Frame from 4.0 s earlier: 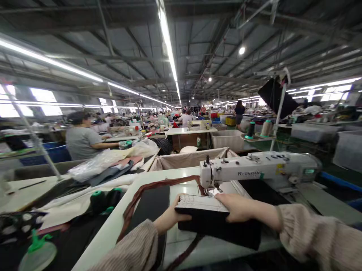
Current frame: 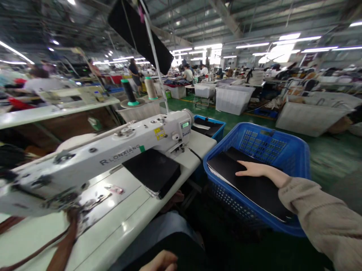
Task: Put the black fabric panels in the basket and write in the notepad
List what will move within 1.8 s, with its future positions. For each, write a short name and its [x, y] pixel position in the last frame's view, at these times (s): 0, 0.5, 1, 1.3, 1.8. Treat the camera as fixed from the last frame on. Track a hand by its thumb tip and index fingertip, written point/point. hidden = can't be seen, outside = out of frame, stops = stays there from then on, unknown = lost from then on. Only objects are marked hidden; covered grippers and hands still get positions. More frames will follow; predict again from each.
right hand: [239, 175]/[238, 161] outside outside outside outside

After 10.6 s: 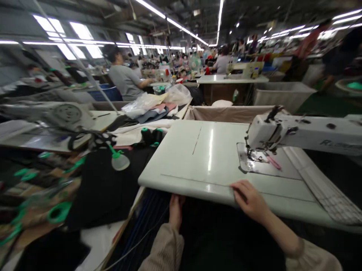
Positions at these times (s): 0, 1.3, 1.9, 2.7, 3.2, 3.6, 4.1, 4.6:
small spiral notepad: hidden [174, 209] [172, 203] [168, 217] [225, 184] [242, 183] [239, 183] [242, 176]
blue ballpoint pen: hidden hidden [181, 206] [177, 217] [231, 184] [246, 185] [248, 196] [280, 236]
gray plastic drawer: [180, 198] [175, 205] stops
left hand: [174, 191]/[178, 190] [170, 218]/[174, 210] [169, 212]/[178, 202] [154, 244]/[170, 232] [216, 206]/[226, 195] [245, 182]/[245, 173] [243, 178]/[245, 168] [264, 219]/[268, 200]
right hand: [237, 193]/[230, 188] [238, 196]/[232, 191] [237, 196]/[231, 192] [176, 216]/[173, 218] unknown

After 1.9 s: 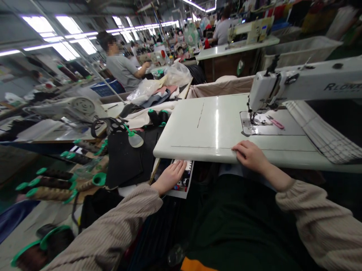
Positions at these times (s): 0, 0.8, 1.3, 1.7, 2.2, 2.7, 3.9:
small spiral notepad: [182, 166] [179, 172] [225, 142] [242, 141] [239, 143] [240, 131] [232, 138]
blue ballpoint pen: [190, 167] [187, 174] [232, 144] [247, 145] [249, 154] [275, 176] [254, 151]
left hand: [180, 171]/[187, 164] [171, 189]/[182, 180] [218, 160]/[227, 151] [244, 140]/[245, 134] [243, 139]/[246, 130] [258, 160]/[263, 146] [228, 159]/[230, 151]
right hand: [238, 153]/[233, 150] [186, 171]/[184, 173] unknown

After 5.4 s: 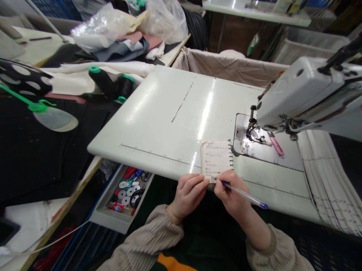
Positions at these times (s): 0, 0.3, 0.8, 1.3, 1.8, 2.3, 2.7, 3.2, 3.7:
small spiral notepad: [217, 159] [217, 159] [217, 161] [226, 166] [219, 164] [219, 165] [218, 166] [218, 165] [219, 163]
blue ballpoint pen: [243, 193] [240, 194] [272, 192] [257, 227] [242, 211] [237, 204] [232, 174] [232, 169] [234, 172]
left hand: [203, 187]/[208, 182] [203, 187]/[208, 182] [203, 187]/[209, 181] [217, 146]/[219, 140] [230, 151]/[233, 143] [230, 152]/[233, 144] [230, 152]/[233, 145] [229, 152]/[231, 143] [227, 133]/[228, 130]
right hand: [218, 181]/[218, 182] [217, 181]/[217, 183] [242, 180]/[243, 179] [249, 216]/[249, 216] [239, 206]/[236, 202] [234, 219]/[235, 196] [228, 192]/[237, 188] [227, 190]/[239, 189] [228, 194]/[239, 189]

